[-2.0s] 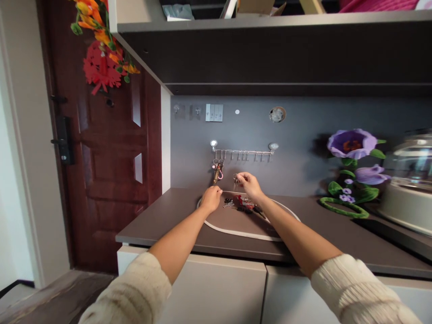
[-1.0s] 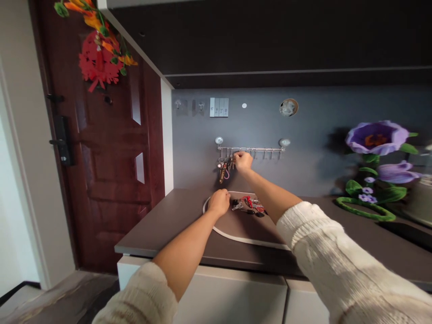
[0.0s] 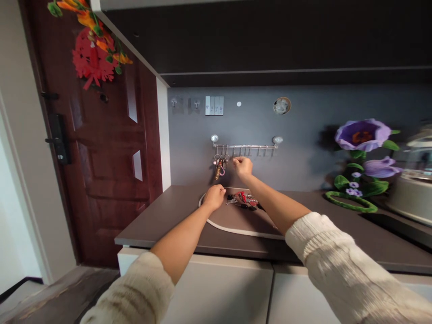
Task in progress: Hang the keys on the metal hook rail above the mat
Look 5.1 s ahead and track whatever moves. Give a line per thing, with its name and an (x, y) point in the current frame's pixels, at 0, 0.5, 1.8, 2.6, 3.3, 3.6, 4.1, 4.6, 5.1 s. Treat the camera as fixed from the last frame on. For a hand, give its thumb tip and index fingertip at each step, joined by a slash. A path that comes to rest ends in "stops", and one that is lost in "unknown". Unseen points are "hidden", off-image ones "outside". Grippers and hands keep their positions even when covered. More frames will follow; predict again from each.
silver key on a ring: hidden hidden (234, 199) (233, 199) (234, 187) (235, 187) (238, 186) (237, 187) (239, 176)
left hand: (224, 190)/(225, 192) (228, 196)/(227, 198) (230, 202)/(229, 204) (228, 198)/(226, 201) (226, 185)/(227, 187) (229, 186)/(229, 188) (230, 187)/(230, 190) (231, 191)/(230, 194) (223, 189)/(224, 192)
right hand: (234, 160)/(232, 160) (240, 180)/(238, 180) (238, 195)/(235, 196) (237, 195)/(235, 196) (236, 184)/(233, 190) (239, 182)/(234, 186) (239, 184)/(238, 184) (238, 183)/(236, 183) (240, 170)/(240, 172)

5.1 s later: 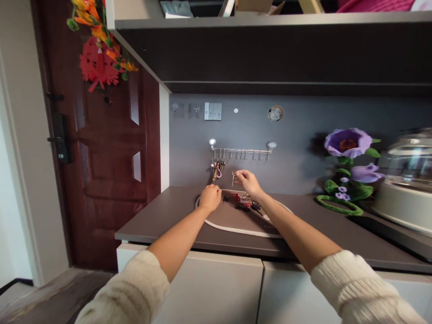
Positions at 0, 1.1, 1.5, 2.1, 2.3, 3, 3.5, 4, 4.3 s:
silver key on a ring: (234, 178) (231, 164) stops
left hand: (219, 190)/(220, 193) (222, 193)/(222, 197) (221, 193)/(222, 196) (223, 196)/(223, 199) (225, 199)/(223, 200) (217, 199)/(220, 201) (217, 196)/(221, 198) (224, 192)/(224, 194) (222, 191)/(224, 193)
right hand: (235, 173)/(235, 174) (234, 157)/(231, 159) (232, 159)/(229, 161) unknown

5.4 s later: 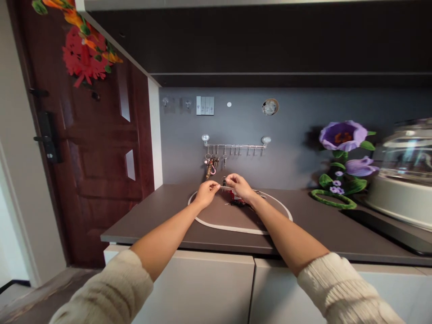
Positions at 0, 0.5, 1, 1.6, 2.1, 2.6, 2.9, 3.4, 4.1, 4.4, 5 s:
black-headed key: (224, 184) (234, 164) (233, 160) stops
left hand: (219, 186)/(220, 187) (220, 191)/(221, 194) (220, 192)/(222, 194) (220, 192)/(222, 195) (220, 192)/(222, 195) (223, 194)/(224, 196) (230, 196)/(234, 197) (234, 199)/(236, 202) (230, 193)/(233, 196) (230, 190)/(232, 192) (229, 188)/(231, 190)
right hand: (225, 179)/(227, 181) (235, 161)/(236, 162) (234, 155)/(233, 155) (233, 156)/(232, 157) (233, 158)/(233, 159) (236, 170)/(235, 170) (241, 181)/(240, 181) (245, 193)/(242, 191) (241, 194)/(239, 194) (237, 194)/(236, 194) (236, 191)/(236, 193)

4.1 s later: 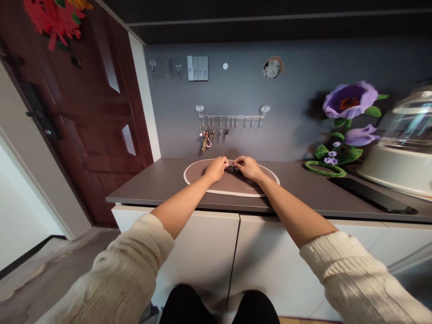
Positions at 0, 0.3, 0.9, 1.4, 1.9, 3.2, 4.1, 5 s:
black-headed key: (231, 167) (228, 167) (228, 165) (229, 161) (233, 134) stops
left hand: (225, 164)/(228, 167) (225, 161)/(227, 163) (224, 159)/(226, 161) (225, 157)/(227, 158) (226, 160)/(227, 162) (226, 163)/(228, 164) (227, 167)/(229, 169) (223, 168)/(225, 171)
right hand: (236, 165)/(233, 165) (232, 164)/(230, 165) (230, 161)/(230, 164) (230, 157)/(231, 160) (236, 131)/(236, 133) (239, 134)/(237, 134) (244, 164)/(243, 165) (242, 165)/(240, 165)

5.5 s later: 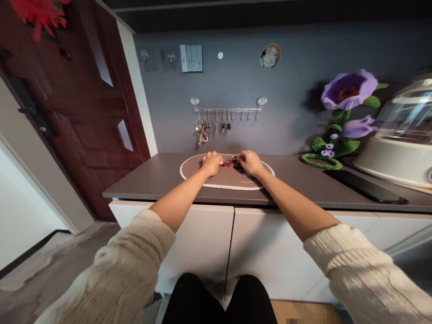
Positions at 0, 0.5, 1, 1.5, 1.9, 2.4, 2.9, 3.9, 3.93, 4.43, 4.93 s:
keys with red clip: (227, 164) (226, 160) (225, 157) (227, 159) (229, 159) (234, 154) (237, 143) (234, 124) (234, 124) (233, 126) (233, 130)
left hand: (220, 161)/(222, 165) (224, 153)/(227, 157) (228, 149)/(227, 155) (230, 152)/(229, 154) (229, 151)/(229, 154) (233, 156)/(234, 160) (227, 153)/(228, 156) (228, 159)/(227, 163) stops
right hand: (239, 158)/(236, 158) (238, 156)/(234, 156) (232, 157)/(231, 158) (231, 157)/(228, 159) (235, 154)/(233, 155) (239, 145)/(238, 146) (239, 132)/(241, 134) (238, 115)/(236, 116) (238, 115)/(236, 115) (238, 117)/(235, 119) (238, 121)/(236, 123)

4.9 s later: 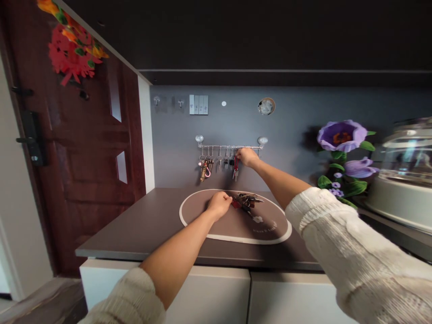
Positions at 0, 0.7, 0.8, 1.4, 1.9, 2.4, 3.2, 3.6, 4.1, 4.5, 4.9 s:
black keys on large ring: (246, 203) (246, 203) (246, 203) (246, 203) (246, 203) (245, 205) (248, 203) (243, 204) (239, 199) (241, 194) (250, 181)
left hand: (231, 198)/(231, 203) (231, 198)/(230, 203) (231, 198)/(231, 202) (233, 200)/(233, 202) (232, 201)/(233, 202) (232, 202)/(234, 203) (235, 195)/(236, 196) (239, 196)/(238, 201) (234, 189)/(235, 195) stops
right hand: (239, 158)/(237, 159) (243, 151)/(240, 151) (246, 147)/(242, 146) (252, 170)/(251, 167) (250, 199)/(244, 197) (249, 199)/(244, 198) (245, 189)/(246, 191) (242, 190)/(243, 191) (241, 193)/(242, 193) (246, 188)/(246, 189) (253, 172)/(255, 174)

